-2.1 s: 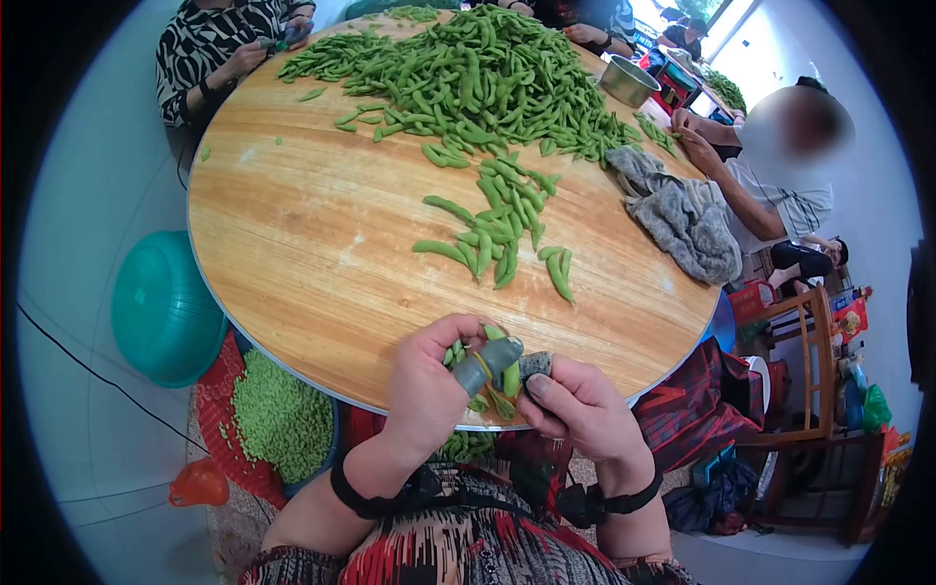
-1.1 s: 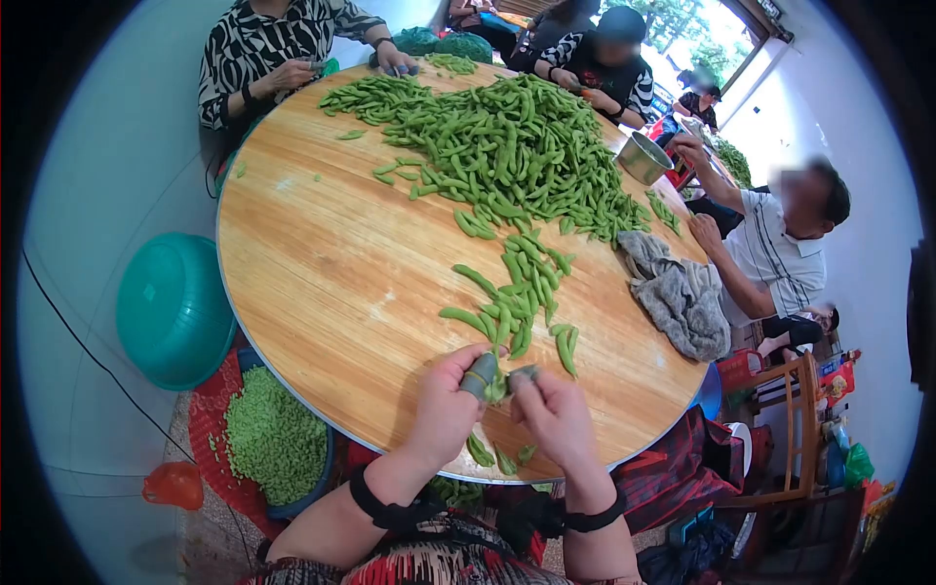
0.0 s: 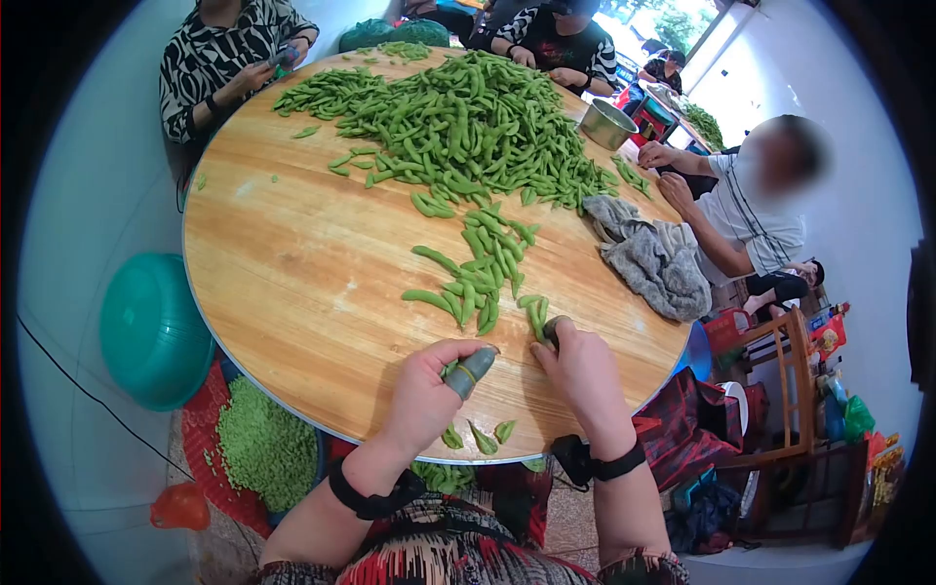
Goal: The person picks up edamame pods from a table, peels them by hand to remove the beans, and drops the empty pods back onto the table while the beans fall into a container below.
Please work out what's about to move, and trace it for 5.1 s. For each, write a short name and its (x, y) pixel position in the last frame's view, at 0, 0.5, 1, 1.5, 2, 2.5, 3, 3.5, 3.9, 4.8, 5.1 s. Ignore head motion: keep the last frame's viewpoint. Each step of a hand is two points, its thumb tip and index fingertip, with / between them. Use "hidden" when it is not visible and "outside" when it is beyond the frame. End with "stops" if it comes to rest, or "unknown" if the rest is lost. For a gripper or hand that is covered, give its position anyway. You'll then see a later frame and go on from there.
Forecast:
green edamame pod: (537, 322) (479, 368) (493, 381) (495, 397) (472, 357) (489, 361) (502, 384) (531, 460) hidden hidden hidden
green edamame pod: (544, 310) (544, 310) (544, 310) (544, 310) (544, 310) (544, 310) (544, 310) (544, 310) (527, 329) (496, 390) (490, 363)
left hand: (480, 374)/(489, 350) (489, 381)/(497, 362) (481, 365)/(494, 356) (491, 374)/(500, 372) (491, 367)/(483, 340) (481, 371)/(481, 329) (490, 377)/(497, 360) (476, 370)/(478, 350) (484, 366)/(496, 339) (486, 369)/(493, 370) (499, 382)/(497, 358)
right hand: (540, 345)/(556, 340) (529, 374)/(525, 372) (509, 389)/(502, 401) (510, 392)/(506, 416) (502, 377)/(503, 385) (517, 344)/(514, 341) (513, 353)/(507, 350) (533, 415)/(525, 403) (539, 347)/(541, 343) (507, 387)/(508, 414) (501, 379)/(499, 399)

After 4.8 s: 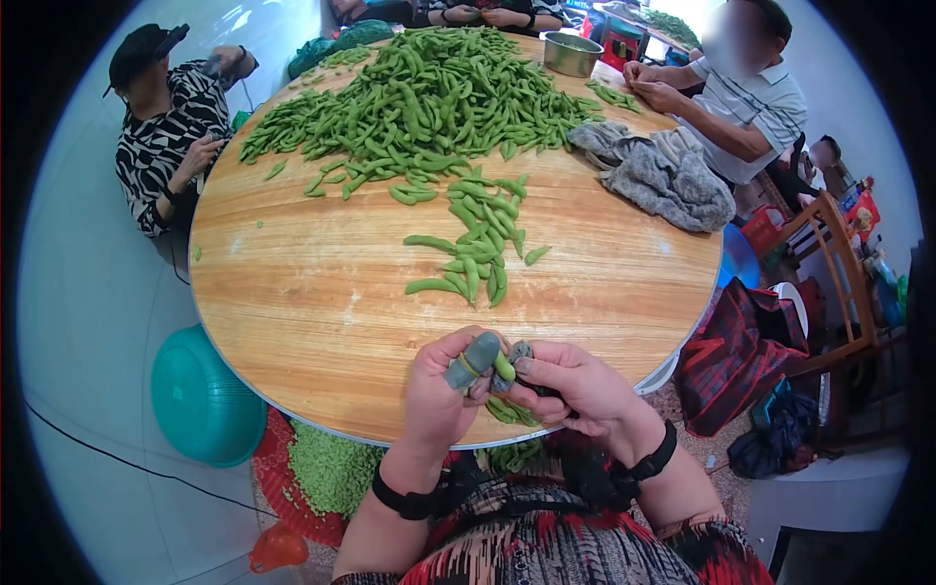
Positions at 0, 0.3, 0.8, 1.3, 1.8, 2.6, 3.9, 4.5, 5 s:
green edamame pod: (503, 366) (497, 337) (496, 348) (526, 352) (523, 441) hidden hidden hidden hidden
green edamame pod: (500, 285) (500, 285) (500, 285) (500, 285) (500, 285) (511, 291) (505, 361) (501, 367) (494, 376)
handful of shelled beans: hidden (473, 355) (482, 362) (458, 362) (431, 361) hidden hidden hidden hidden
left hand: (490, 346)/(499, 344) (514, 354)/(507, 328) (509, 361)/(501, 313) (516, 365)/(525, 328) (460, 347)/(456, 327) (264, 429)/(254, 408) (497, 363)/(496, 341) (491, 375)/(501, 359) (431, 402)/(444, 379)
right hand: (520, 358)/(528, 387) (516, 349)/(521, 370) (514, 331)/(518, 342) (525, 329)/(525, 329) (527, 426)/(518, 418) (529, 301)/(548, 291) (532, 364)/(531, 391) (521, 362)/(525, 388) (496, 354)/(490, 340)

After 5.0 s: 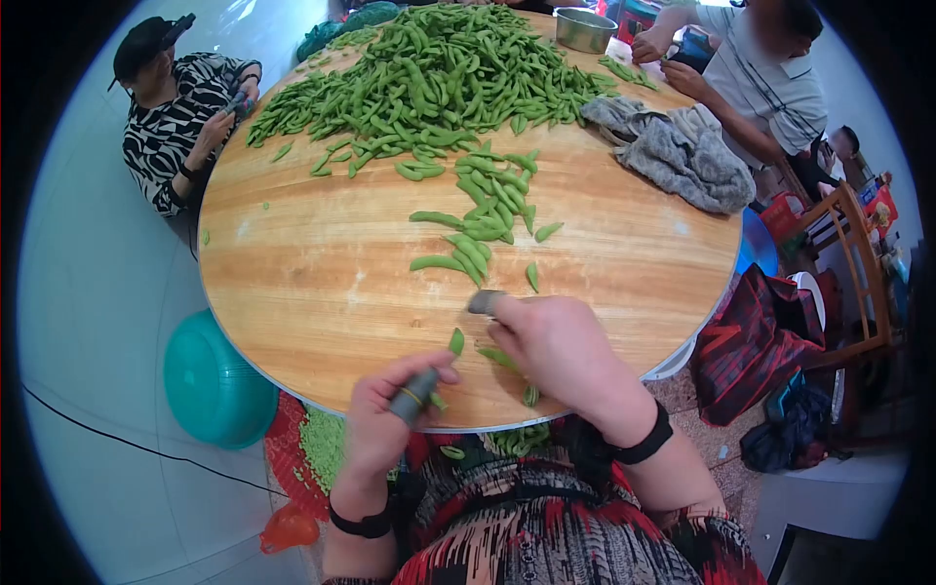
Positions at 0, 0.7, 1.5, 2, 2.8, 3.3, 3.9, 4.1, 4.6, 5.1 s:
short green edamame pod: (456, 342) (508, 374) (528, 382) hidden hidden hidden hidden hidden hidden hidden
short green edamame pod: (532, 276) (532, 276) (532, 276) (521, 287) (514, 367) (517, 364) hidden hidden hidden hidden
green edamame pod: (471, 256) (471, 256) (471, 256) (471, 256) (471, 256) (471, 256) (490, 281) (515, 275) (503, 332) (506, 336)
handful of shelled beans: hidden hidden (491, 382) (490, 383) (480, 367) (474, 357) hidden hidden hidden (483, 356)
left hand: (431, 383)/(446, 360) (491, 371)/(497, 354) (520, 376)/(518, 352) (534, 382)/(536, 344) (503, 358)/(503, 353) (499, 352)/(500, 331) (476, 373)/(491, 331) (513, 363)/(519, 326) (500, 332)/(504, 320) (523, 350)/(521, 333)
right hand: (500, 334)/(494, 319) (521, 365)/(527, 391) (541, 360)/(545, 381) (539, 291)/(537, 273) (529, 367)/(531, 394) (523, 343)/(528, 362) (512, 277)/(520, 267) (535, 277)/(554, 277) (538, 348)/(539, 380) (530, 352)/(530, 374)

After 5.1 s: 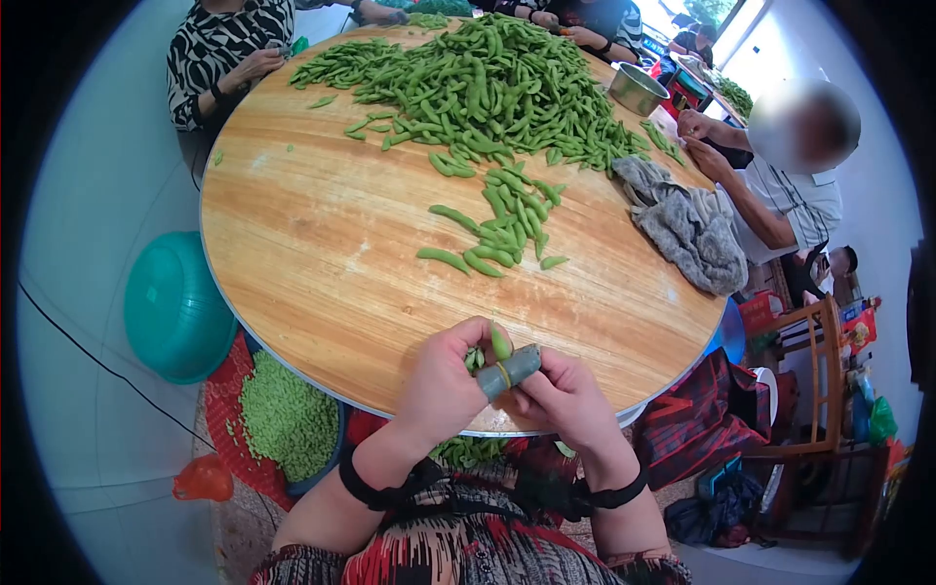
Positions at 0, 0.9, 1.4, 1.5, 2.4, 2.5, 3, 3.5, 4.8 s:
green edamame pod: (500, 345) (489, 377) (496, 391) (496, 391) hidden hidden hidden hidden hidden
green edamame pod: (481, 265) (498, 305) (502, 346) (502, 348) (491, 351) (489, 352) (431, 335) hidden hidden
long curved edamame pod: (445, 257) (445, 257) (445, 257) (445, 257) (445, 257) (445, 257) (431, 256) (499, 334) (488, 316)
left hand: (513, 362)/(515, 347) (476, 367)/(493, 339) (495, 352)/(503, 333) (492, 345)/(501, 331) (505, 367)/(501, 354) (501, 370)/(502, 355) (434, 349)/(449, 329) (503, 375)/(513, 343) (485, 325)/(496, 291)
right hand: (519, 366)/(513, 387) (519, 314)/(534, 311) (544, 346)/(532, 365) (536, 361)/(527, 388) (517, 364)/(513, 383) (521, 361)/(515, 383) (440, 263)/(455, 257) (511, 353)/(516, 363) (509, 325)/(504, 350)

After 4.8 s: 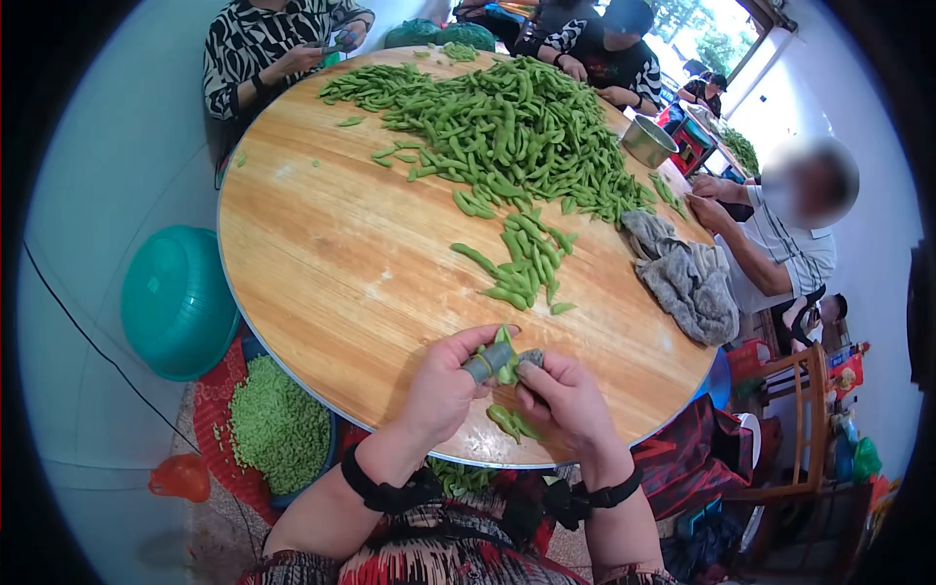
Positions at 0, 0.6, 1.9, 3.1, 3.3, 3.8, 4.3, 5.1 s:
long curved edamame pod: (505, 355) (545, 389) hidden hidden hidden hidden hidden hidden
green edamame pod: hidden hidden (538, 323) (516, 394) (513, 377) (495, 342) (515, 350) (500, 500)
left hand: (503, 363)/(514, 333) (537, 400)/(557, 364) (508, 367)/(528, 330) (498, 361)/(513, 374) (500, 356)/(514, 364) (493, 341)/(497, 320) (518, 371)/(522, 325) (498, 341)/(501, 342)
right hand: (525, 365)/(517, 387) (556, 367)/(551, 371) (541, 347)/(552, 349) (534, 402)/(522, 419) (526, 387)/(513, 401) (520, 352)/(515, 370) (537, 338)/(532, 338) (568, 418)/(572, 420)

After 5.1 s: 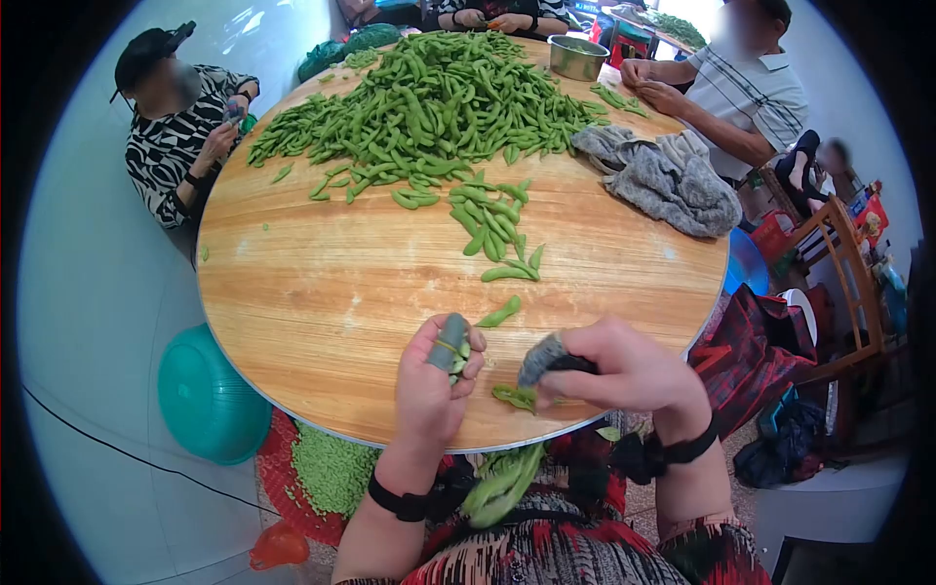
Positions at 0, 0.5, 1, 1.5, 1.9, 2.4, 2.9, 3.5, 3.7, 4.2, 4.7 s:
green edamame pod: hidden (527, 334) (487, 338) (495, 367) (505, 350) (526, 375) (503, 467) hidden hidden hidden hidden
green edamame pod: (500, 313) (500, 313) (500, 313) (500, 313) (500, 313) (500, 313) (500, 313) (495, 312) (493, 339) (504, 355) (501, 362)
handful of shelled beans: (459, 358) (475, 359) (451, 352) (460, 391) (475, 363) (360, 413) (265, 449) hidden hidden hidden hidden
left hand: (460, 325)/(465, 325) (500, 350)/(503, 316) (481, 346)/(480, 334) (478, 355)/(493, 356) (513, 366)/(510, 340) (515, 379)/(533, 332) (272, 430)/(257, 414) (300, 415)/(292, 385) (469, 365)/(479, 338) (517, 368)/(520, 364) (529, 380)/(514, 353)
right hand: (546, 385)/(559, 383) (549, 322)/(554, 333) (524, 358)/(520, 391) (526, 367)/(523, 387) (534, 356)/(539, 378) (531, 350)/(542, 364) (517, 446)/(507, 443) (519, 318)/(517, 300) (503, 358)/(515, 358) (543, 365)/(532, 382) (538, 376)/(545, 379)

